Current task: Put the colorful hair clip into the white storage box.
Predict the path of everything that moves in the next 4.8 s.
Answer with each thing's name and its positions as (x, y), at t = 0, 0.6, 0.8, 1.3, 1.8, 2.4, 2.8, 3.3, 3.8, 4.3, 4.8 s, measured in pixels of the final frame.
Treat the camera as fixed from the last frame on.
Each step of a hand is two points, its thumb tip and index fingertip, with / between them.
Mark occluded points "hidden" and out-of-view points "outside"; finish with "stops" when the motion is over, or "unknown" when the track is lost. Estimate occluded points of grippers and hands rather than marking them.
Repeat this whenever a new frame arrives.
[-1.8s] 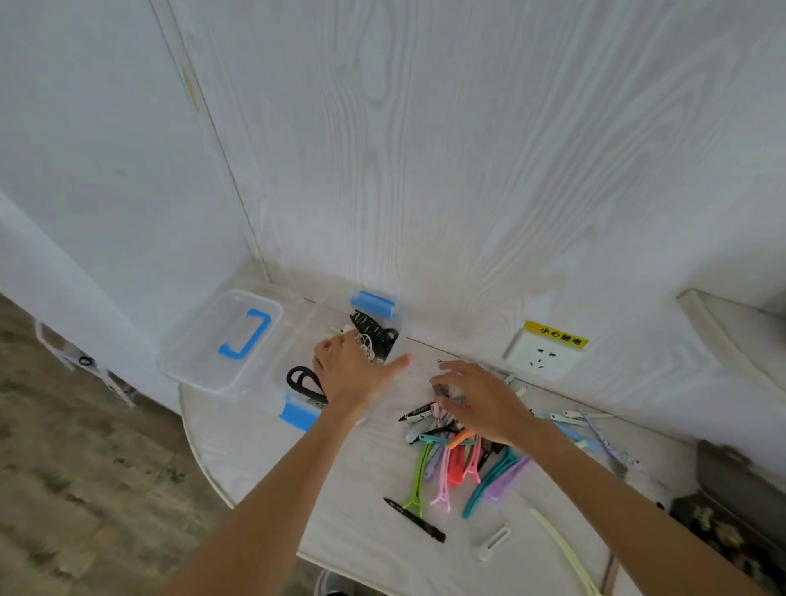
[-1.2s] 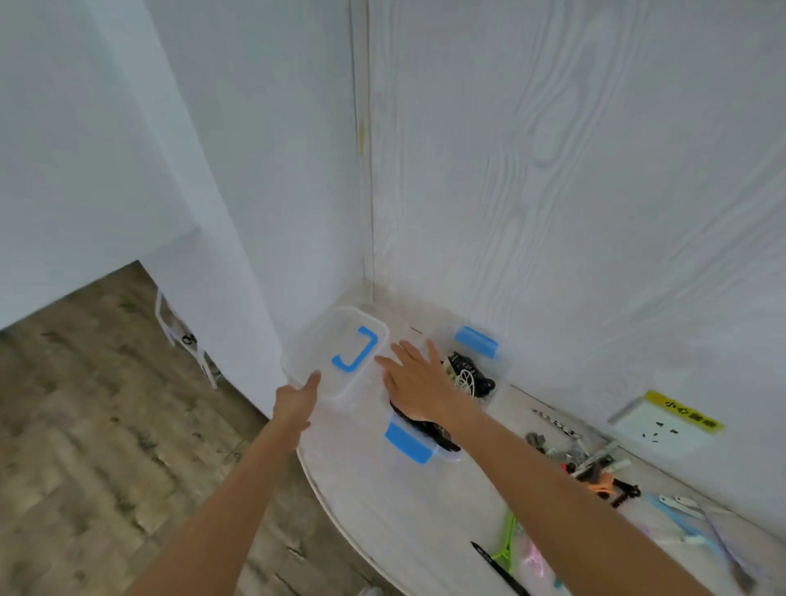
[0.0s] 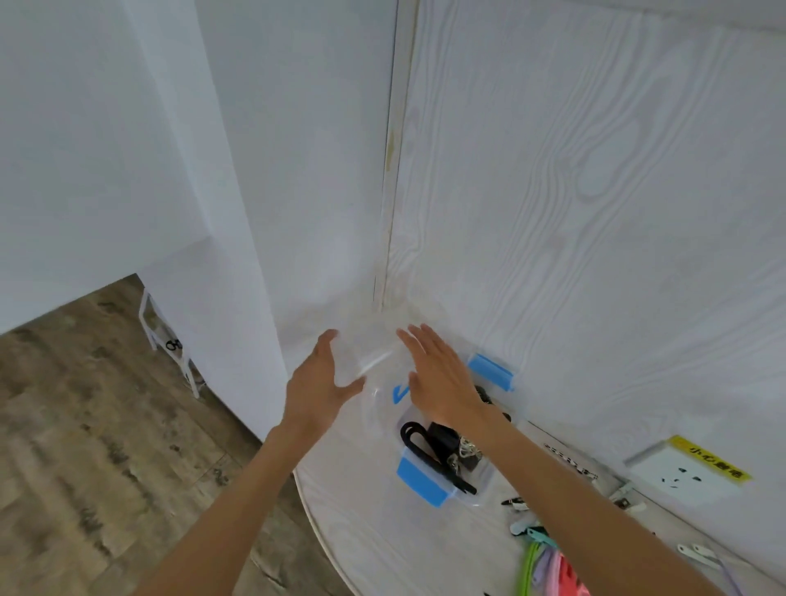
white translucent box with hinged lid: (375, 356) (445, 337) (530, 407) outside outside outside outside outside outside outside outside
left hand: (367, 375)/(333, 330) (412, 367)/(364, 339) (491, 415)/(454, 388) outside outside outside outside outside outside outside outside
right hand: (414, 369)/(400, 324) (500, 366)/(466, 403) (551, 429)/(524, 454) outside outside outside outside outside outside outside outside

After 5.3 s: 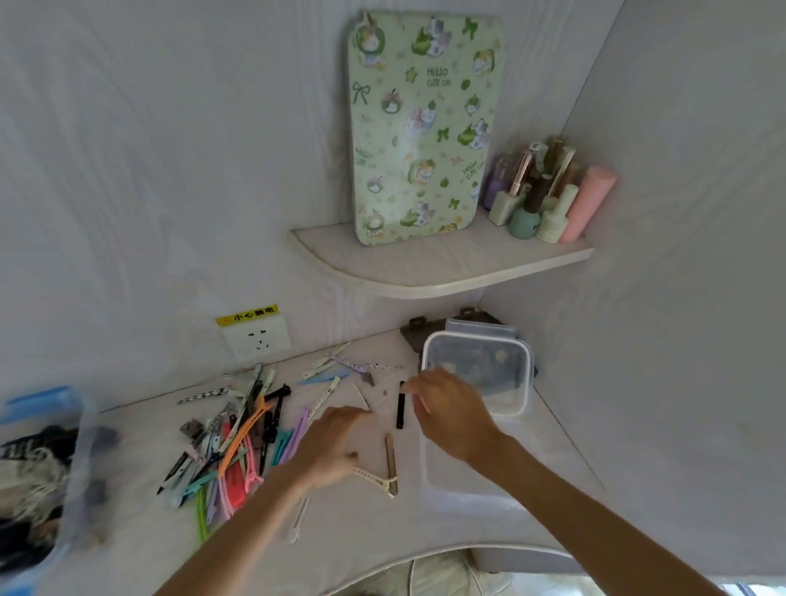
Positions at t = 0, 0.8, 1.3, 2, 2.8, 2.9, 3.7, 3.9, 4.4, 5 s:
long cream hair clip: (372, 478) (364, 467) (349, 488) (499, 472) (441, 440) stops
small black and brown hair clips: (400, 408) (392, 459) (363, 438) (506, 454) (469, 436) (462, 442) (454, 465) stops
teal and purple hair clips: (290, 439) (290, 439) (290, 439) (290, 439) (290, 439) (290, 439) (290, 439) (290, 439) (265, 483) (314, 446)
long red hair clip: (235, 488) (235, 488) (235, 488) (235, 488) (235, 488) (235, 488) (235, 488) (235, 488) (235, 488) (223, 473)
left hand: (364, 455)/(375, 405) (346, 459)/(348, 436) (338, 471)/(339, 457) (475, 482)/(469, 471) (436, 445)/(449, 418) (432, 448)/(447, 421) (256, 459)/(251, 444) (255, 452)/(257, 441) (224, 463)/(217, 464) (251, 477)/(219, 479)
right hand: (414, 396)/(403, 389) (375, 440)/(383, 392) (364, 457)/(369, 435) (510, 460)/(505, 455) (473, 439)/(464, 428) (472, 436)/(464, 428) (336, 482)/(310, 466) (309, 474)/(275, 443) (285, 507)/(259, 470) (326, 481)/(323, 458)

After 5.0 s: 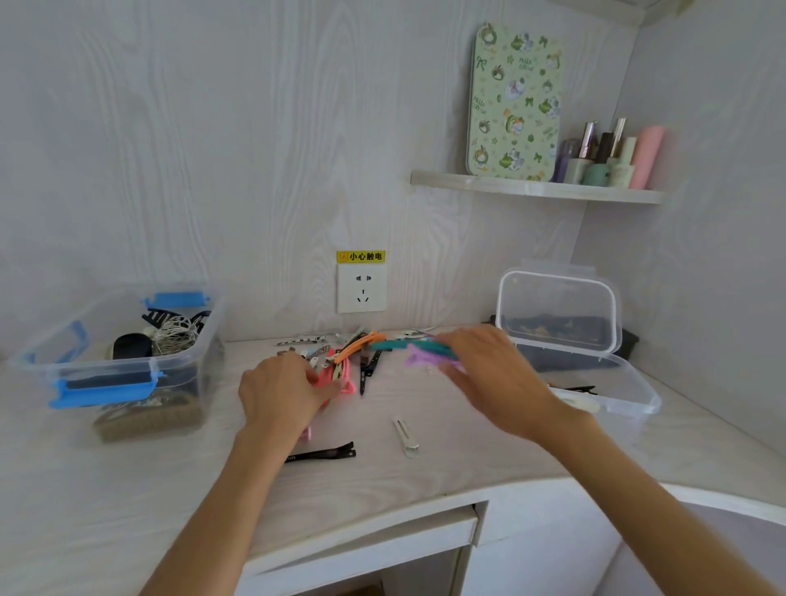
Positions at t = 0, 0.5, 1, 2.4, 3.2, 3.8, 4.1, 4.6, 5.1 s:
white translucent box with hinged lid: (570, 356) (556, 346) (454, 321) (463, 314) stops
teal and purple hair clips: (420, 351) (524, 355) (431, 331) (434, 362) (451, 358) stops
long red hair clip: (324, 377) (333, 338) (356, 308) (423, 333) stops
long orange hair clip: (357, 344) (357, 344) (357, 344) (357, 344) (354, 348) (352, 350) (362, 331) (455, 335) (449, 353)
bright pink hair clip: (346, 377) (346, 377) (346, 377) (346, 377) (318, 361) (301, 351) (310, 333) (395, 290) (450, 344)
left hand: (355, 375)/(317, 389) (321, 352)/(318, 346) (350, 327)/(347, 319) (347, 353)/(339, 370) (406, 312)/(393, 304) (303, 353)/(289, 358) (313, 333)/(297, 335) (402, 289)/(405, 267) (444, 309)/(441, 295)
right hand: (439, 367)/(435, 347) (535, 361)/(537, 361) (445, 336)/(442, 329) (418, 351)/(415, 353) (489, 324)/(489, 303) (355, 357)/(363, 352) (363, 340)/(362, 338) (474, 325)/(460, 337) (507, 310)/(504, 298)

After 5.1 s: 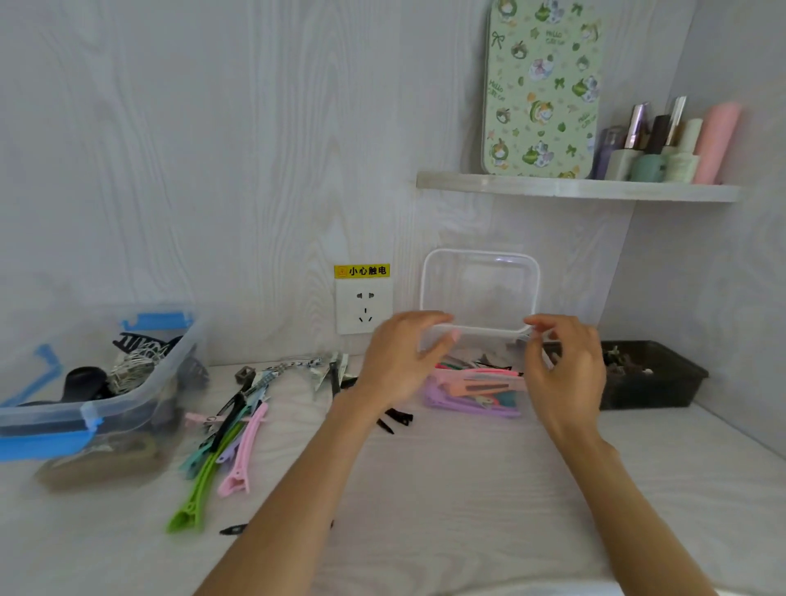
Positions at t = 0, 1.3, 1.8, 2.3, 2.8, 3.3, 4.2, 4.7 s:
slim black hair clip: (383, 425) (451, 330) hidden hidden hidden hidden hidden hidden
black and patterned hair clips: hidden (313, 369) (430, 297) hidden hidden hidden hidden hidden
small mint and black hair clips: hidden (346, 388) (346, 388) (346, 388) (327, 394) (340, 350) hidden hidden
left hand: (455, 335)/(453, 317) (287, 384)/(297, 373) (425, 302)/(433, 290) (288, 368)/(279, 352) (278, 379)/(276, 367) (270, 383)/(266, 373) (477, 346)/(471, 331) (232, 414)/(233, 410)
right hand: (534, 337)/(529, 322) (475, 341)/(474, 344) (497, 334)/(490, 339) (443, 347)/(431, 346) (332, 395)/(347, 385) (360, 359)/(361, 353) (515, 347)/(501, 335) (417, 407)/(369, 396)

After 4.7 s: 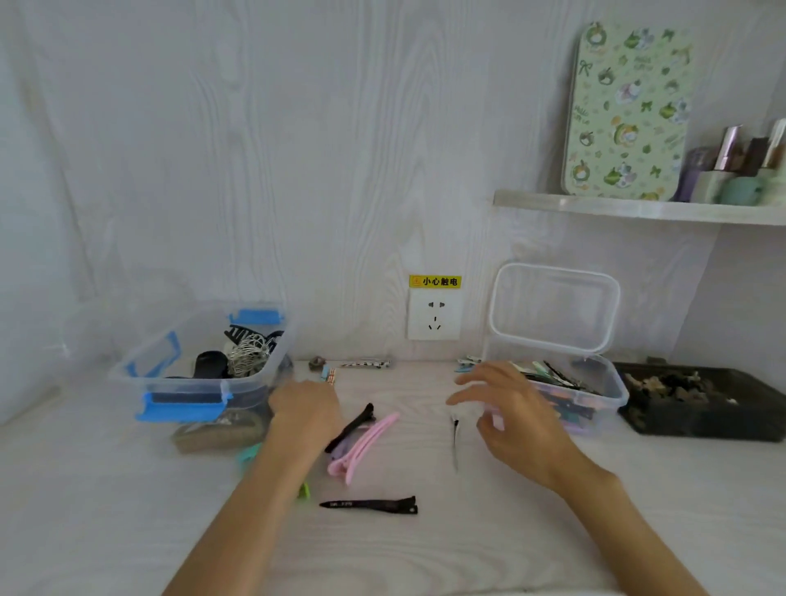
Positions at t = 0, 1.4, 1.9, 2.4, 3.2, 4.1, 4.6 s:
long light pink hair clip: (362, 447) (530, 344) (546, 372) stops
long lime green hair clip: (302, 489) (302, 489) (302, 489) (302, 489) (338, 430) (442, 347) (545, 340)
long black hair clip with lettering: (371, 505) (371, 505) (371, 505) (371, 505) (380, 438) (544, 352) hidden
white patterned hair clip: hidden (375, 358) (527, 320) (533, 364) (533, 364) hidden hidden
blue and orange patterned hair clips: (328, 375) (444, 392) (444, 392) (444, 392) (444, 392) (444, 392) (417, 393)
left hand: (321, 403)/(318, 401) (373, 358)/(379, 354) (523, 324)/(530, 316) (427, 372)/(439, 349) (338, 427)/(341, 404) (436, 356)/(437, 341) (544, 350)/(538, 337)
right hand: (490, 414)/(445, 398) (568, 355)/(567, 343) (614, 381)/(589, 352) (599, 372)/(601, 354) (381, 427)/(393, 385) (544, 339)/(544, 333) (581, 353)/(568, 351)

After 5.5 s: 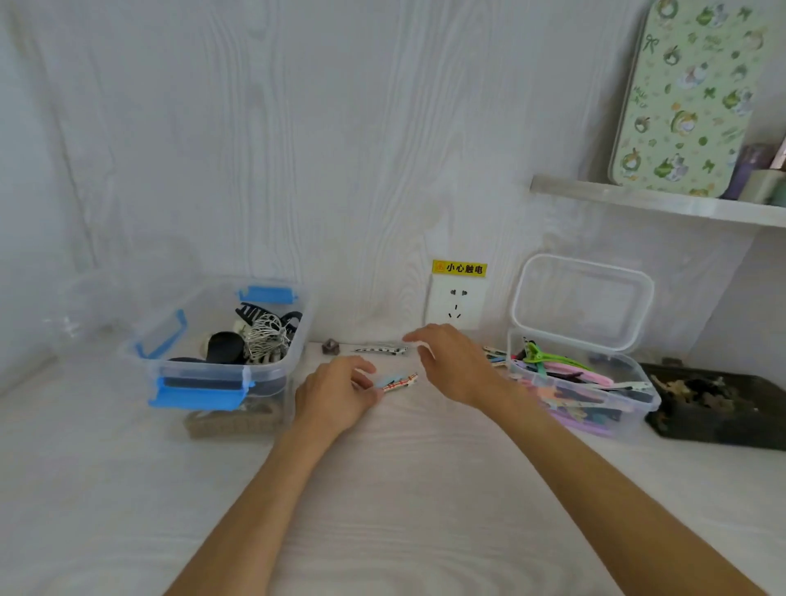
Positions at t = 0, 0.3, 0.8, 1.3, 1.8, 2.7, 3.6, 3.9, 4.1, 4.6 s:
white translucent box with hinged lid: (580, 356) (580, 356) (580, 356) (580, 356) (581, 344) (397, 351) (387, 335) stops
blue and orange patterned hair clips: (397, 383) (390, 381) (401, 388) (472, 374) (567, 343) hidden hidden hidden hidden hidden
black-and-white spotted hair clip: (379, 350) (369, 355) (451, 401) (565, 403) hidden hidden hidden hidden hidden hidden
thin lilac patterned hair clip: hidden hidden hidden hidden hidden (547, 360) (547, 360) (556, 374) (561, 379) (548, 335)
thin cream patterned hair clips: (491, 359) (491, 359) (491, 359) (491, 359) (491, 359) (491, 359) (515, 365) (515, 386) (523, 401) (497, 318)
left hand: (381, 389)/(377, 374) (378, 386)/(378, 374) (389, 391)/(383, 387) (446, 368)/(445, 370) (563, 347)/(563, 341) (386, 379)/(368, 371) (516, 370)/(508, 338) (513, 378)/(513, 370) (516, 388)/(509, 386) (505, 312)/(498, 322)
right hand: (422, 346)/(405, 333) (382, 356)/(386, 350) (479, 407)/(475, 402) (579, 414)/(566, 415) (592, 356)/(576, 337) (472, 365)/(436, 349) (568, 384)/(559, 356) (582, 392)/(563, 379) (571, 392)/(567, 391) (568, 347)/(561, 354)

